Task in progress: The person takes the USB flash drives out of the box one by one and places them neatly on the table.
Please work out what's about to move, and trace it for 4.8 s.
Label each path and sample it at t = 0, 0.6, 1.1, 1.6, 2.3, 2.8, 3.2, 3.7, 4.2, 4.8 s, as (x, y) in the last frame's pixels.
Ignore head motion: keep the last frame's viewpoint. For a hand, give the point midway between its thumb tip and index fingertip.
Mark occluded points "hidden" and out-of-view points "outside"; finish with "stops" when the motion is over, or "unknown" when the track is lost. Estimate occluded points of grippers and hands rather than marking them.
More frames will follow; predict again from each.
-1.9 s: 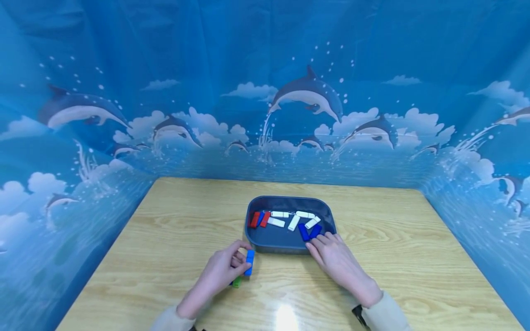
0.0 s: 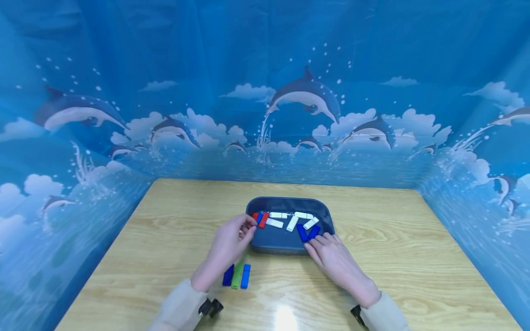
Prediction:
red USB drive: (255, 217) hidden hidden hidden (272, 220) (273, 220) (271, 221) (265, 232) (260, 245) (259, 269)
left hand: (255, 228) (270, 221) (263, 220) (262, 220) (269, 220) (271, 222) (268, 224) (263, 231) (258, 244) (259, 267)

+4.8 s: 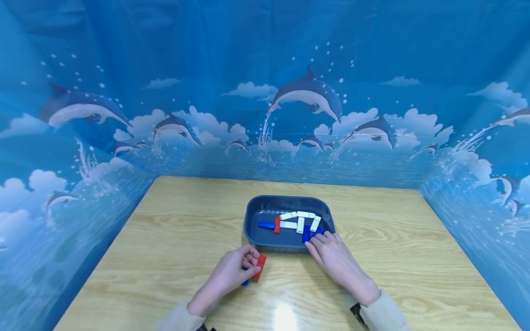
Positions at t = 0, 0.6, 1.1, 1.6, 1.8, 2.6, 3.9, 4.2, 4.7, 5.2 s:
rounded blue USB drive: (267, 224) (267, 224) (267, 224) (267, 224) (267, 224) (267, 224) (275, 215) (275, 215) (275, 227) (270, 240)
left hand: (259, 265) (260, 266) (256, 269) (253, 252) (255, 240) (269, 217) (273, 218) (274, 217) (274, 225) (271, 234)

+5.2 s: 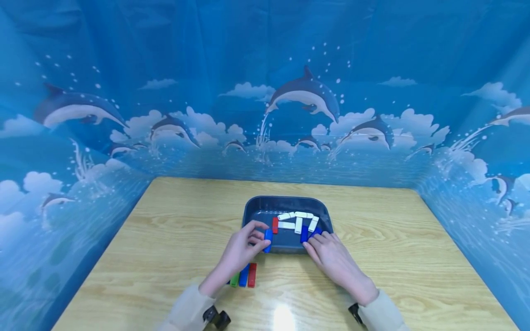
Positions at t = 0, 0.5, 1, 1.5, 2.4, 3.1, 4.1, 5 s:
rounded blue USB drive: (267, 241) (264, 256) (262, 270) (263, 272) stops
left hand: (269, 235) (266, 251) (264, 268) (265, 271) (261, 257) (274, 223) stops

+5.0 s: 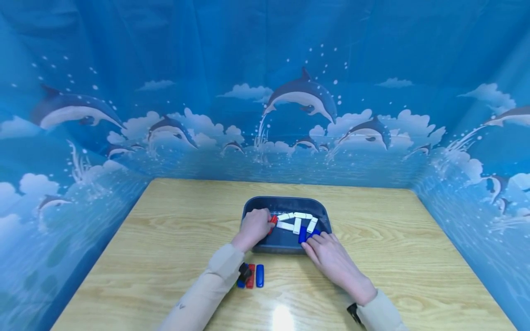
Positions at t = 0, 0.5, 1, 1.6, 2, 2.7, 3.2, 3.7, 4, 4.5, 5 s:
red USB drive: (273, 223) (275, 223) (278, 226) (276, 241) (276, 258) (273, 272) (269, 275) stops
left hand: (271, 225) (275, 222) (278, 223) (276, 238) (278, 252) (275, 270) (270, 271) (267, 263) (262, 248) (263, 244) (264, 242)

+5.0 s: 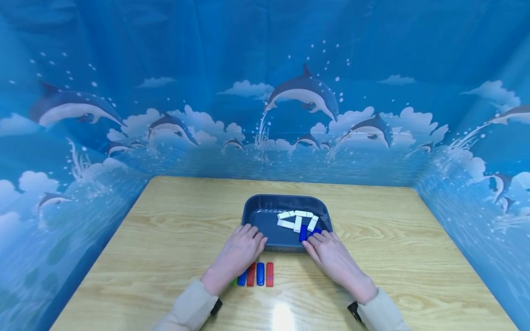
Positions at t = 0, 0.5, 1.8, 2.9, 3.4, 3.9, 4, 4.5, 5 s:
white USB drive: (286, 223) (286, 223) (282, 225) (292, 226) (286, 257) (281, 272) stops
right hand: (303, 245) (303, 244) (282, 223) (289, 223) (283, 256) (279, 273) (279, 272) (278, 273) (278, 268)

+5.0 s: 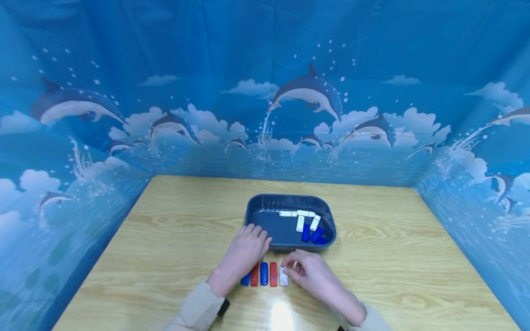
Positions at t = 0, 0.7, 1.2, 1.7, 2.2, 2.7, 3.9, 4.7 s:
dark blue USB drive: (306, 233) (306, 233) (306, 233) (302, 232) (302, 225) (305, 218) (301, 266) (294, 272)
right hand: (283, 269) (308, 221) (304, 229) (298, 232) (298, 223) (304, 214) (299, 265) (293, 273)

